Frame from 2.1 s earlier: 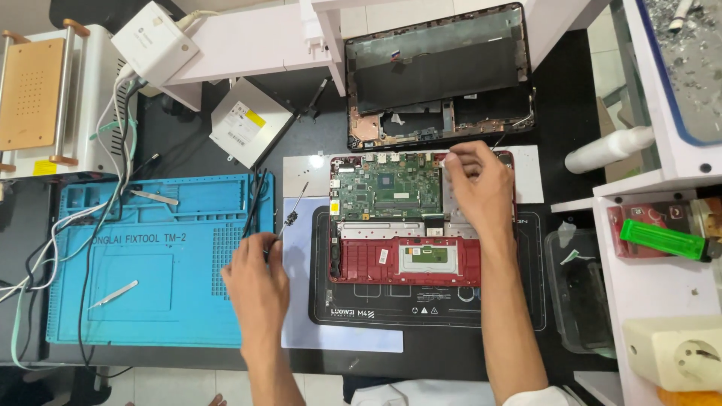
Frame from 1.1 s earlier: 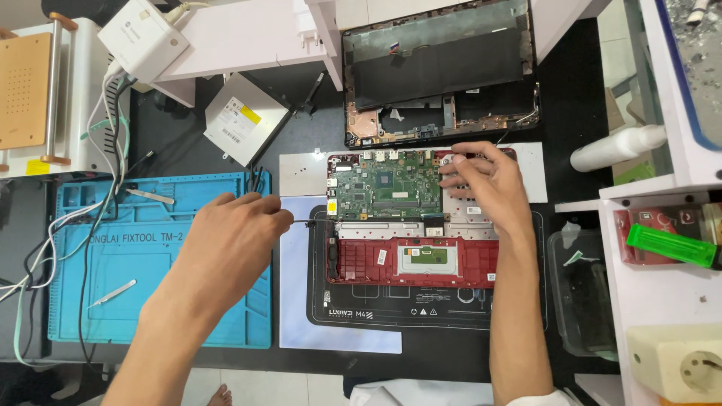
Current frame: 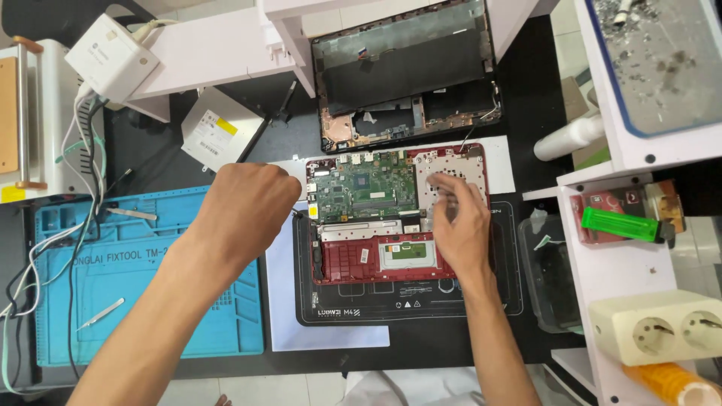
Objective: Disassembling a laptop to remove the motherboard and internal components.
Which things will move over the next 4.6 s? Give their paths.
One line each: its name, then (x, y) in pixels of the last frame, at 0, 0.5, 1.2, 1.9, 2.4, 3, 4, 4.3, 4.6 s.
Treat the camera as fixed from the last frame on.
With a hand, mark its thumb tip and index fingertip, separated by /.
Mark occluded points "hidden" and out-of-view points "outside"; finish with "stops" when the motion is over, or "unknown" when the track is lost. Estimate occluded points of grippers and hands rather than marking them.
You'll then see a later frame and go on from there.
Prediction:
black-handled screwdriver: (288, 209) (292, 202) (299, 193) (279, 210) (263, 222) (201, 197) (251, 164) stops
left hand: (268, 199)/(269, 208) (286, 190)/(287, 196) (287, 207)/(291, 207) (262, 229)/(277, 211) (260, 227)/(259, 219) (199, 195)/(182, 193) (250, 164)/(243, 160) (252, 166)/(246, 159) (256, 169)/(248, 161)
right hand: (444, 198)/(436, 177) (426, 222)/(423, 193) (424, 223)/(421, 194) (422, 224)/(417, 200) (357, 223)/(355, 203) (282, 203)/(283, 202) (405, 209)/(420, 177) stops

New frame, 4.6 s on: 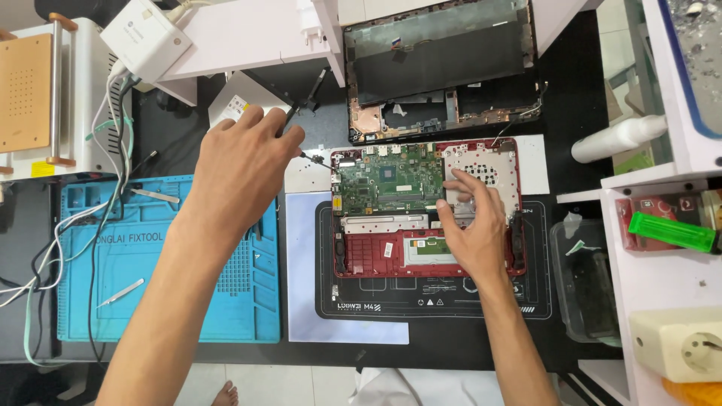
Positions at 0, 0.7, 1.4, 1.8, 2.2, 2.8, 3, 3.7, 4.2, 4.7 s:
black-handled screwdriver: (294, 149) (299, 149) (306, 149) (310, 149) (309, 151) (302, 155) (284, 152) (242, 173) (241, 174) (230, 174)
left hand: (294, 152)/(287, 144) (296, 152)/(293, 143) (302, 148)/(310, 141) (299, 146)/(295, 144) (296, 151)/(306, 137) (280, 167)/(294, 150) (284, 158)/(270, 151) (235, 171)/(221, 172) (234, 173)/(222, 176) (219, 172)/(206, 174)
right hand: (440, 205)/(455, 173) (443, 203)/(456, 173) (443, 205)/(454, 175) (444, 206)/(453, 176) (444, 204)/(452, 177) (379, 185)/(380, 166) (349, 175)/(342, 159) (311, 179)/(308, 177) (314, 178)/(304, 175) (301, 179)/(304, 179)

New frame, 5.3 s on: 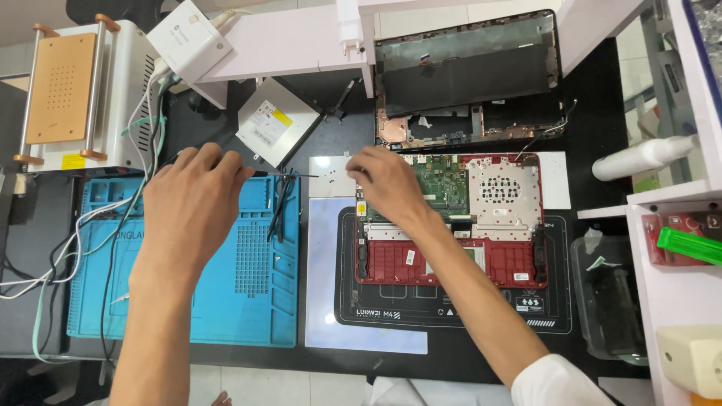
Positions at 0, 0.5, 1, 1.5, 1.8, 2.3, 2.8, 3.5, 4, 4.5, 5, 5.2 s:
black-handled screwdriver: (258, 173) (315, 163) (339, 186) (354, 207) (355, 210) (355, 207) (353, 211) (333, 209) (332, 210) (335, 209) (351, 207) (361, 209)
left hand: (246, 172)/(228, 177) (313, 165)/(297, 167) (333, 203)/(347, 217) (353, 224)/(365, 222) (355, 226)/(367, 223) (357, 223)/(367, 220) (353, 228)/(365, 223) (335, 229)/(348, 229) (333, 230)/(348, 232) (336, 228)/(351, 232) (349, 226)/(360, 226) (359, 226)/(364, 224)
right hand: (352, 174)/(351, 170) (463, 201)/(474, 181) (378, 177)/(381, 160) (378, 174)/(377, 158) (389, 174)/(379, 156) (388, 179)/(378, 162) (463, 181)/(478, 158) (473, 215)/(478, 182) (469, 220)/(472, 189) (460, 216)/(473, 183) (455, 213)/(467, 191) (455, 213)/(467, 193)

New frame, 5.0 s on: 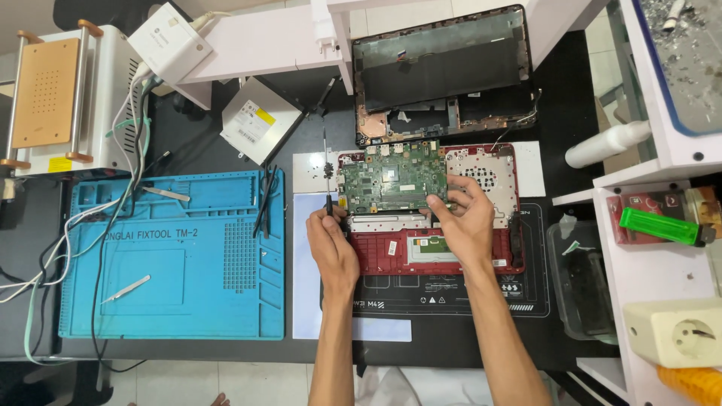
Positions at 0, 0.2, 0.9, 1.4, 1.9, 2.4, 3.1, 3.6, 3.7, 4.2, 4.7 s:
black-handled screwdriver: (328, 197) (338, 199) (339, 200) (342, 202) (343, 203) (334, 205) (292, 236) (285, 252) (282, 232) stops
green laptop motherboard: (393, 178) (391, 179) (395, 178) (395, 176) (396, 179) (422, 162) (460, 188) (439, 201) (434, 205) (400, 233) (422, 111)
left hand: (327, 216)/(338, 216) (336, 215)/(343, 214) (333, 218)/(348, 218) (335, 219)/(348, 218) (336, 220)/(347, 220) (328, 223)/(339, 221) (294, 262)/(287, 259) (290, 278)/(277, 280) (295, 274)/(286, 272) (351, 257)/(359, 249) (369, 133)/(361, 116)
right hand: (430, 199)/(441, 179) (430, 200)/(441, 181) (434, 200)/(446, 182) (433, 198)/(442, 179) (434, 201)/(445, 184) (462, 190)/(476, 175) (497, 225)/(501, 201) (484, 241)/(489, 215) (480, 244)/(485, 216) (456, 257)/(452, 228) (478, 130)/(491, 97)

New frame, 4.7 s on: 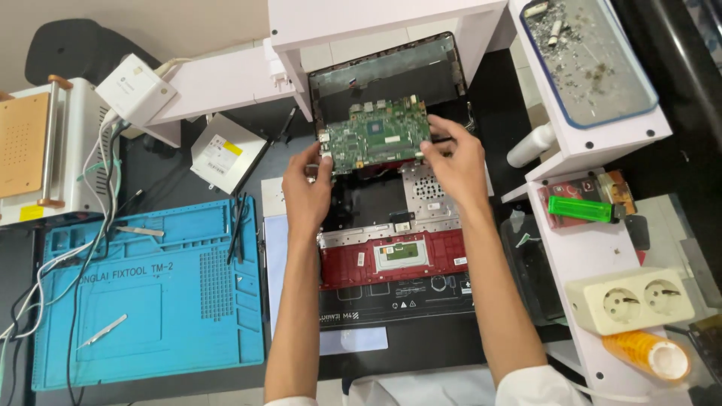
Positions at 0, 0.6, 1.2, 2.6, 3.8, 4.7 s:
green laptop motherboard: (375, 134) (381, 99) stops
small black laptop speaker: (320, 262) (320, 262) (307, 263) (319, 220) (380, 206) (375, 215)
left hand: (327, 157)/(319, 143) (329, 127)/(319, 109) (315, 253)/(300, 240) (330, 223)/(321, 219) (391, 207)/(392, 193) (390, 214)/(386, 199)
right hand: (422, 146)/(430, 117) (431, 112)/(432, 85) (388, 260)/(386, 243) (388, 267)/(383, 256) (390, 269)/(387, 256) (397, 273)/(389, 252)

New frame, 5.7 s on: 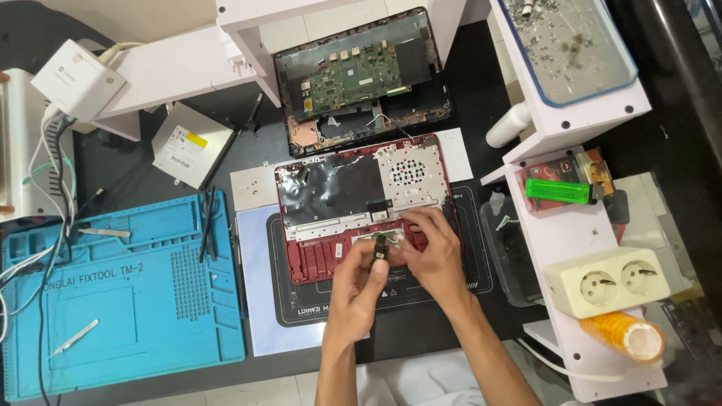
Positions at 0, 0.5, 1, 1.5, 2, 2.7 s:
small black laptop speaker: (380, 249) (348, 252) (381, 281) (392, 293) (318, 258) (355, 274)
small black laptop speaker: (451, 218) (450, 214) (452, 224) (456, 225) (446, 226) (373, 268)
left hand: (387, 265)/(392, 253) (354, 264)/(365, 254) (379, 289)/(390, 283) (396, 306)/(411, 296) (326, 268)/(334, 257) (359, 288)/(366, 269)
right hand: (397, 241)/(402, 215) (418, 240)/(427, 219) (448, 239)/(460, 223) (452, 236)/(462, 223) (443, 241)/(454, 228) (376, 291)/(382, 277)

